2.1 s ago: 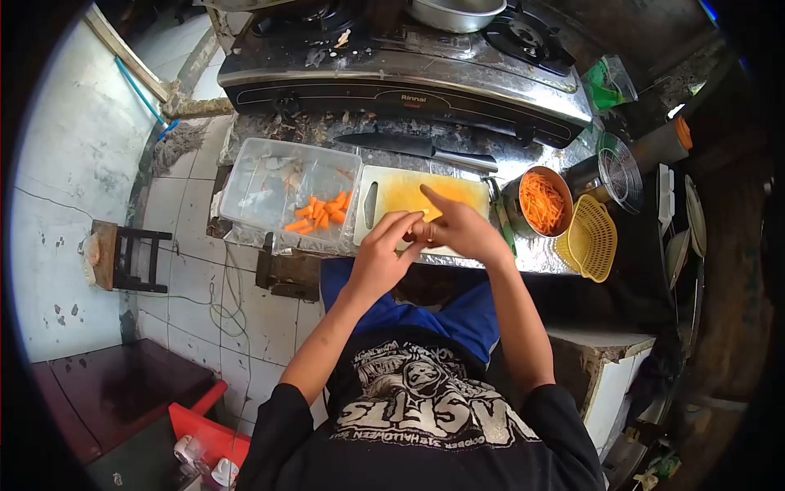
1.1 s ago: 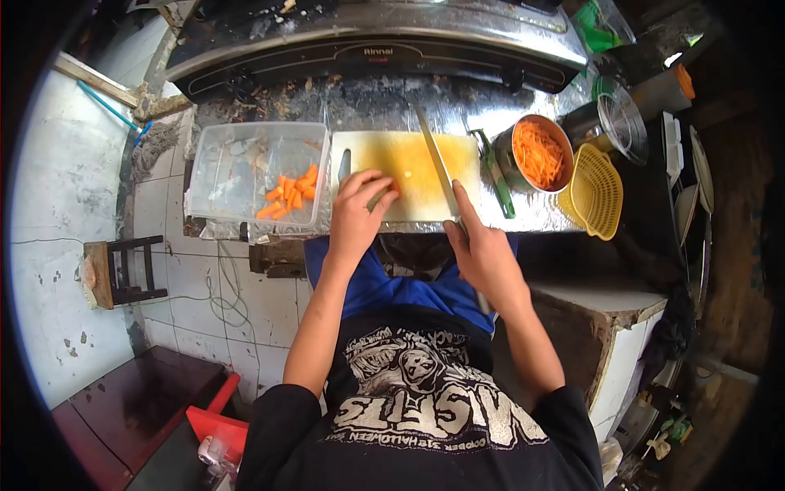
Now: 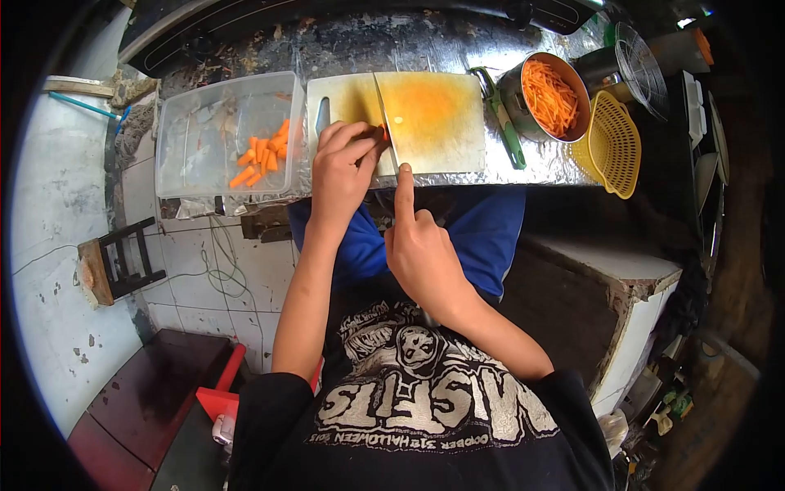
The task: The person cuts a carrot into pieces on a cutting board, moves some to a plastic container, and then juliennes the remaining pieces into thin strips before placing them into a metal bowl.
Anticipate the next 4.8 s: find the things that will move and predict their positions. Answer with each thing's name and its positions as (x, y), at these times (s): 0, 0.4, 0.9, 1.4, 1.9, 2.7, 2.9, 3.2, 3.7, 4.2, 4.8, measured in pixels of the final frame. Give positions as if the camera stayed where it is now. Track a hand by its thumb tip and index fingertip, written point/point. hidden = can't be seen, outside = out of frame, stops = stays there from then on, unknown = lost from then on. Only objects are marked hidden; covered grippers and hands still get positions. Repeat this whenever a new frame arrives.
large kitchen knife: (392, 145) (389, 131) (446, 139) (465, 152) (471, 169) (479, 175) (483, 176) (486, 180) (476, 177) (477, 165) (419, 145)
left hand: (375, 146)/(375, 133) (375, 147)/(374, 135) (384, 145)/(378, 129) (390, 141)/(390, 112) (396, 118)/(392, 116) (399, 103)/(400, 100) (411, 101)/(407, 97) (411, 99)/(422, 90) (381, 129)/(391, 125) (384, 122)/(402, 103) (392, 140)/(390, 123)
right hand: (394, 229)/(411, 169) (388, 208)/(404, 150) (440, 189)/(462, 132) (461, 201)/(476, 142) (464, 211)/(481, 156) (470, 216)/(486, 163) (475, 217)/(493, 165) (478, 219)/(495, 169) (472, 220)/(486, 168) (474, 214)/(489, 163) (418, 205)/(437, 147)

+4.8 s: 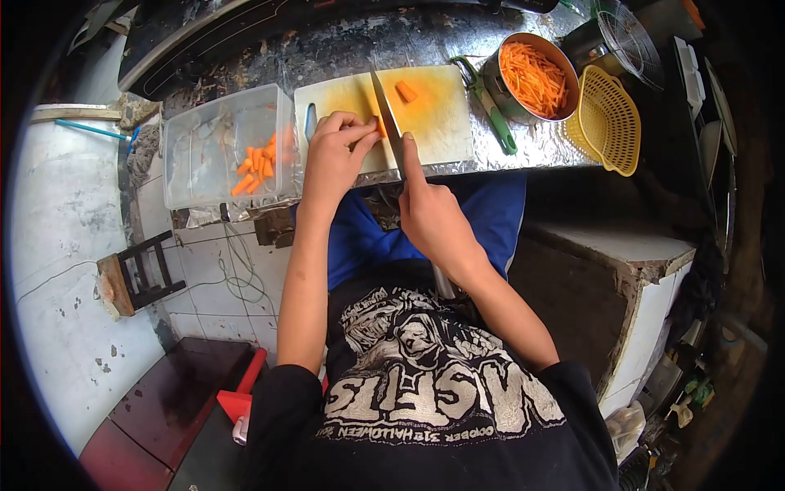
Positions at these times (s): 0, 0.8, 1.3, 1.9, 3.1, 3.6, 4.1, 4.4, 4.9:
large kitchen knife: (395, 139) (387, 125) (385, 129) (384, 110) (385, 114) (378, 119) (372, 108) (392, 98) (394, 133)
carrot piece: (380, 128) (376, 133) (373, 135) (372, 136) (380, 130) (381, 131) (381, 127) (381, 124) (388, 113)
left hand: (375, 137)/(372, 120) (372, 141)/(369, 129) (369, 143)/(366, 131) (372, 139)/(370, 127) (371, 137)/(369, 126) (367, 138)/(364, 129) (363, 138)/(362, 128) (367, 137)/(366, 124) (354, 141)/(355, 114)
right hand: (404, 197)/(417, 139) (408, 214)/(408, 149) (410, 218)/(405, 149) (399, 185)/(399, 125) (393, 182)/(407, 119) (386, 187)/(399, 125) (379, 178)/(389, 116) (398, 161)/(406, 100) (409, 185)/(397, 144)

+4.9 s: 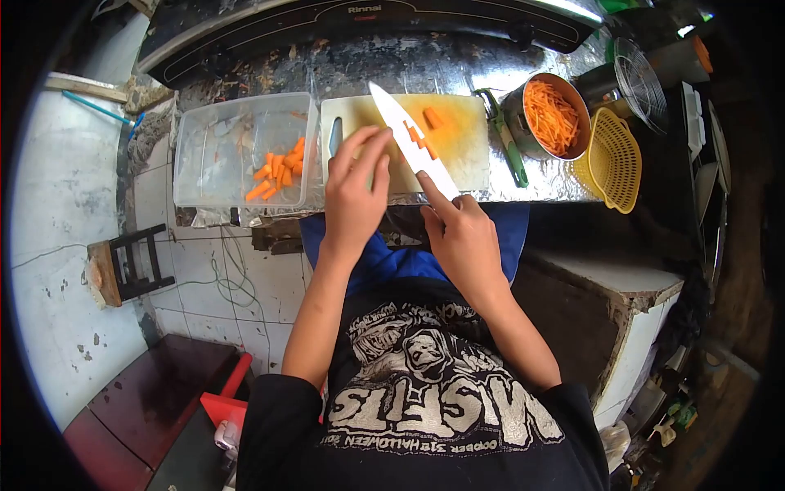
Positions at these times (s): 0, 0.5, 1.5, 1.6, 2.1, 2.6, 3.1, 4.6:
large kitchen knife: (423, 160) (440, 173) (507, 194) (509, 194) (479, 174) (451, 158) (441, 142) (462, 148)
carrot piece: (417, 139) hidden hidden (388, 117) stops
carrot half piece: (432, 118) (432, 118) (437, 119) (434, 121) (435, 137) (435, 133) hidden (430, 135)
left hand: (384, 163)/(390, 136) (408, 165)/(445, 154) (439, 122)/(432, 105) (434, 134)/(430, 122) (434, 146)/(429, 129) (431, 143)/(427, 132) (426, 143)/(427, 134) (418, 133)/(418, 118)
right hand: (432, 211)/(425, 171) (451, 217)/(436, 183) (519, 263)/(523, 223) (520, 262)/(523, 222) (480, 235)/(496, 182) (456, 218)/(468, 165) (450, 204)/(456, 154) (471, 204)/(472, 161)

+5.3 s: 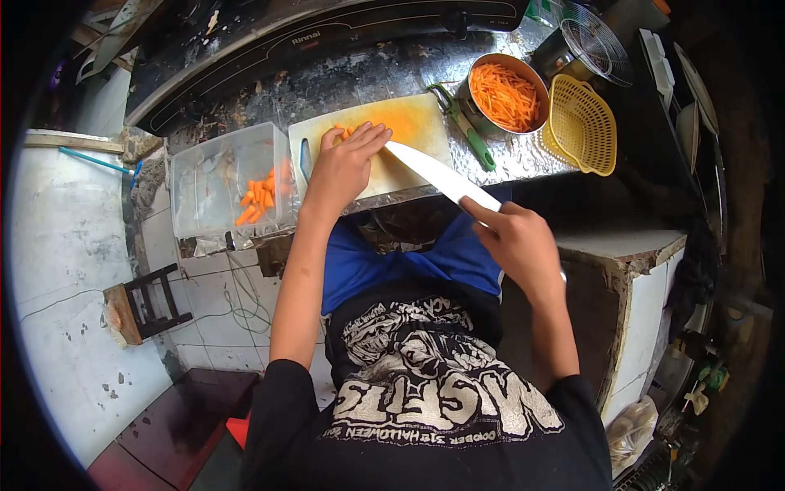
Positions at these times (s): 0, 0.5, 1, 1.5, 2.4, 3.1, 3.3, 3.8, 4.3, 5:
large kitchen knife: (449, 183) (498, 182) (465, 176) (447, 170) (469, 180) (445, 173) (434, 169) (422, 164) (413, 162) (413, 155)
left hand: (363, 153)/(387, 131) (384, 134)/(385, 130) (395, 157)/(400, 144) (399, 156)/(404, 133) (370, 182)/(383, 174) (387, 161)/(389, 143) (397, 154)/(400, 136) stops
right hand: (483, 230)/(467, 202) (521, 244)/(524, 208) (479, 235)/(480, 196) (453, 221)/(461, 172) (477, 220)/(487, 182) (453, 224)/(460, 178) (443, 221)/(451, 174) (431, 219)/(440, 169) (420, 228)/(427, 173) (424, 220)/(430, 168)

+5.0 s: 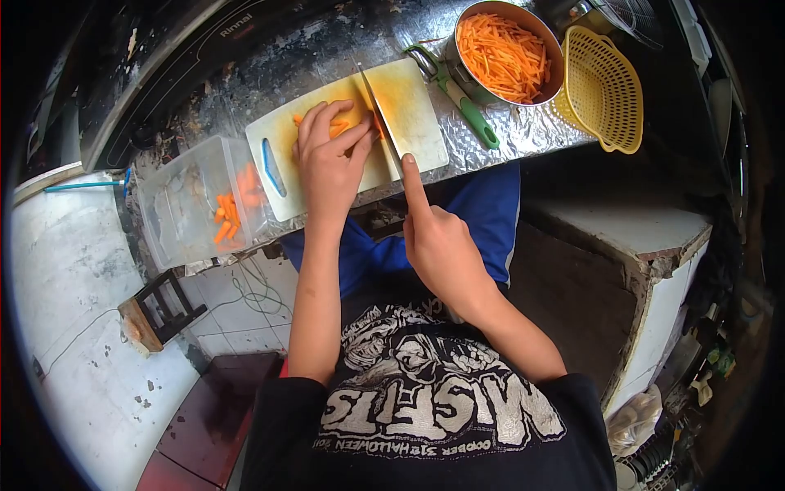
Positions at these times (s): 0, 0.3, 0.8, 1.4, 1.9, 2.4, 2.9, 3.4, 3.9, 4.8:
large kitchen knife: (391, 145) (391, 147) (384, 125) (411, 152) (415, 167) (400, 178) (476, 160) (467, 167) (453, 170) (424, 179)
carrot half piece: (377, 126) (377, 125) (385, 119) (397, 111) (401, 114) stops
thin carrot slice: (335, 157) (335, 157) (335, 157) (335, 157) (335, 157) (335, 157) (335, 157) (371, 132) (372, 142) (382, 147)
left hand: (372, 136)/(369, 119) (369, 135)/(368, 125) (371, 136)/(369, 125) (364, 138)/(361, 121) (370, 140)/(405, 110) (315, 132)/(315, 113) (335, 129)/(328, 122) (374, 137)/(366, 129) (375, 147)/(362, 148) (381, 159)/(371, 162)
right hand: (413, 222)/(414, 160) (414, 227)/(414, 164) (404, 197)/(406, 137) (424, 213)/(418, 168) (425, 225)/(416, 182) (419, 239)/(424, 190) (486, 213)/(488, 172) (481, 214)/(480, 171) (467, 222)/(468, 182) (443, 238)/(448, 188)

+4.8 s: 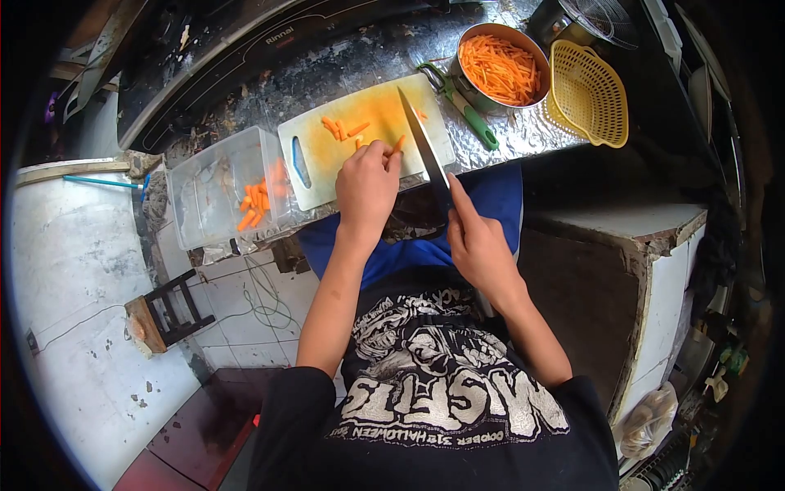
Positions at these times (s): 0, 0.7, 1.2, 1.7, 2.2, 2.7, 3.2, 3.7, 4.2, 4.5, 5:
large kitchen knife: (433, 167) (413, 166) (408, 163) (400, 139) (398, 148) (395, 122) (394, 140) (388, 117) (412, 133) (415, 149) (421, 148)
thin carrot slice: (397, 145) (394, 143) (393, 143) (393, 143) (392, 143) (391, 144) (390, 146) (402, 143) (414, 140) (421, 138) hidden
left hand: (397, 154)/(388, 157) (391, 149)/(385, 137) (390, 154)/(388, 146) (389, 150)/(388, 148) (388, 155)/(385, 147) (389, 154)/(387, 147) (387, 154)/(386, 147) (385, 155)/(384, 149) (397, 151)/(396, 150) (385, 152)/(407, 125) (399, 154)/(426, 130)
right hand: (450, 219)/(453, 175) (431, 225)/(435, 175) (424, 224)/(431, 169) (410, 203)/(421, 149) (410, 216)/(420, 160) (403, 184)/(416, 129) (405, 206)/(418, 151) (394, 176)/(408, 123) (421, 188)/(425, 143) (424, 198)/(419, 161) (426, 192)/(415, 158)

